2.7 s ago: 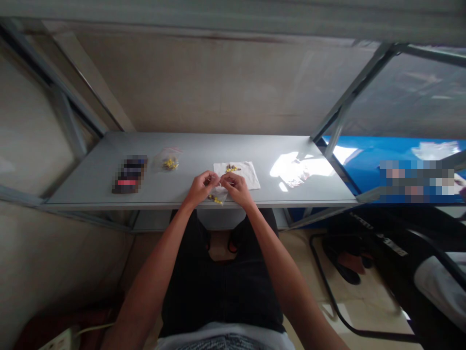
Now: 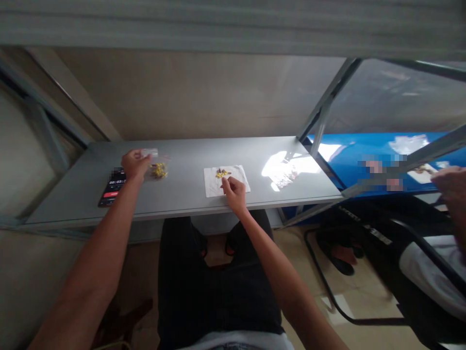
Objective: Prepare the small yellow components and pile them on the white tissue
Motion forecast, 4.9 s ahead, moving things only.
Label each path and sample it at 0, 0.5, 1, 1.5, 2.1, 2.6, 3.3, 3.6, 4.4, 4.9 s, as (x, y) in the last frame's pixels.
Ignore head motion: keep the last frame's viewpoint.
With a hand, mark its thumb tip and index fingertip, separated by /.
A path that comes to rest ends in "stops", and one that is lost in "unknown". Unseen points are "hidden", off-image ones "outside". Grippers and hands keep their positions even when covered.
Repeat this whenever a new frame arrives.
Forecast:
small clear zip bag with yellow components: (177, 179) (158, 167) stops
small clear zip bag: hidden (282, 183) (275, 184) (218, 177) (210, 179) stops
right hand: (225, 176)/(226, 190) (277, 183)/(276, 185) (271, 182)/(268, 177) (221, 169)/(220, 167) (214, 176)/(219, 177) (232, 173)/(229, 174) (218, 177)/(215, 179) (225, 171)/(224, 169) (221, 174)/(223, 175) (214, 178)/(213, 178)

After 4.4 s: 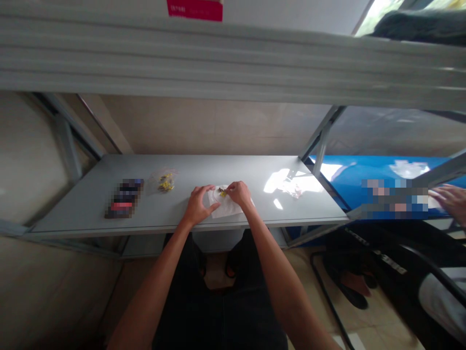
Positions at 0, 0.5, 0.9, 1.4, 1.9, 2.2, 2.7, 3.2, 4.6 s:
small clear zip bag: (213, 196) (213, 196) (213, 197) (212, 198) (213, 198) (212, 196) (210, 195) (212, 197) (206, 190)
left hand: (218, 203)/(215, 189) (219, 203)/(215, 188) (218, 203)/(214, 189) (220, 204)/(215, 189) (220, 205)/(216, 189) (217, 202)/(214, 186) (218, 201)/(212, 186) (221, 203)/(214, 187) (206, 195)/(200, 183)
right hand: (225, 190)/(227, 191) (218, 194)/(218, 194) (235, 190)/(230, 188) (228, 192)/(225, 193) (225, 194)/(222, 194) (233, 193)/(230, 192) (228, 194)/(225, 194) (223, 194)/(222, 194) (234, 184)/(234, 185)

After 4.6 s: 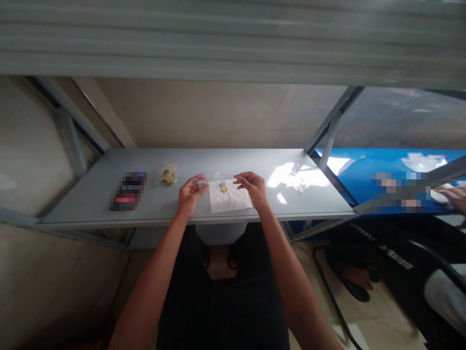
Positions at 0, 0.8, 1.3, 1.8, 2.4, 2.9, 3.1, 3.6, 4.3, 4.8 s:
small clear zip bag: (208, 183) (207, 185) (207, 188) (210, 192) (208, 193) stops
left hand: (209, 188)/(202, 176) (198, 181)/(199, 175) (199, 182)/(202, 177) (206, 181)/(206, 182) (205, 183)/(204, 183) stops
right hand: (237, 177)/(237, 178) (216, 176)/(216, 175) (215, 172)/(213, 177) (216, 174)/(214, 179) (232, 188)/(225, 189) (231, 191)/(226, 193) (231, 191)/(227, 193) (213, 179)/(212, 187) (210, 184)/(208, 187) (210, 184)/(209, 188)

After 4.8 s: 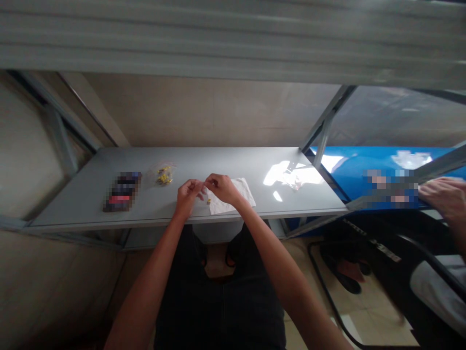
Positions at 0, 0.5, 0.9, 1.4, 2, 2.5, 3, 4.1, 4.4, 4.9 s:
small clear zip bag: (205, 194) (204, 195) (203, 195) (205, 195) (198, 186) (177, 176) stops
small clear zip bag: hidden hidden hidden hidden hidden (292, 184) (229, 185) (213, 193) stops
left hand: (203, 183)/(202, 186) (204, 184)/(203, 186) (203, 184)/(202, 185) (203, 185)/(203, 188) (194, 173)/(199, 177) (172, 172)/(165, 163) (214, 186)/(210, 173) (223, 203)/(217, 180) (222, 201)/(216, 183) (220, 197)/(211, 182)
right hand: (207, 183)/(206, 187) (209, 184)/(208, 189) (209, 184)/(210, 191) (208, 184)/(210, 190) (239, 169)/(237, 180) (292, 185)/(291, 181) (237, 186)/(233, 180) (218, 193)/(217, 189) (217, 194)/(219, 191) (233, 185)/(230, 183)

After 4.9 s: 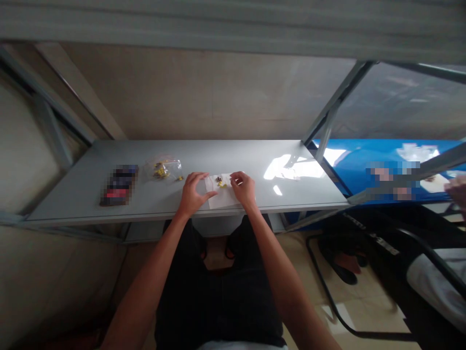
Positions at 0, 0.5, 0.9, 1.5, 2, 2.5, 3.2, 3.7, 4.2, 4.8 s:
small clear zip bag: (210, 185) (210, 185) (210, 186) (206, 185) (198, 181) (209, 185) (209, 187) (209, 184) stops
left hand: (218, 191)/(209, 176) (219, 193)/(211, 177) (219, 192)/(211, 177) (218, 191)/(210, 178) (210, 185)/(199, 169) (218, 192)/(210, 175) (219, 193)/(210, 176) (218, 191)/(208, 173) (220, 194)/(212, 176) (212, 185)/(206, 173)
right hand: (232, 179)/(229, 177) (221, 179)/(217, 179) (221, 180)/(216, 180) (206, 181)/(206, 181) (232, 180)/(228, 178) (225, 186)/(224, 188) (213, 181)/(209, 182) (228, 186)/(226, 187) (212, 184)/(211, 184) (214, 177)/(215, 180)

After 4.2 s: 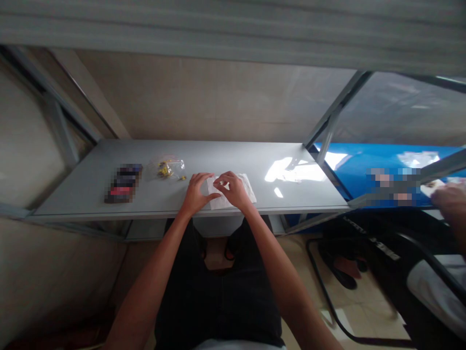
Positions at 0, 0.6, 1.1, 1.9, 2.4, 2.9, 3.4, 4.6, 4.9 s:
small clear zip bag: (211, 186) (209, 183) (204, 184) (207, 185) (207, 185) (209, 189) (209, 190) (211, 198) (210, 196)
left hand: (222, 194)/(215, 176) (215, 185)/(209, 172) (217, 187)/(206, 168) (221, 192)/(208, 166) (220, 191)/(211, 169) (208, 182)/(208, 174) (208, 181)/(208, 183) stops

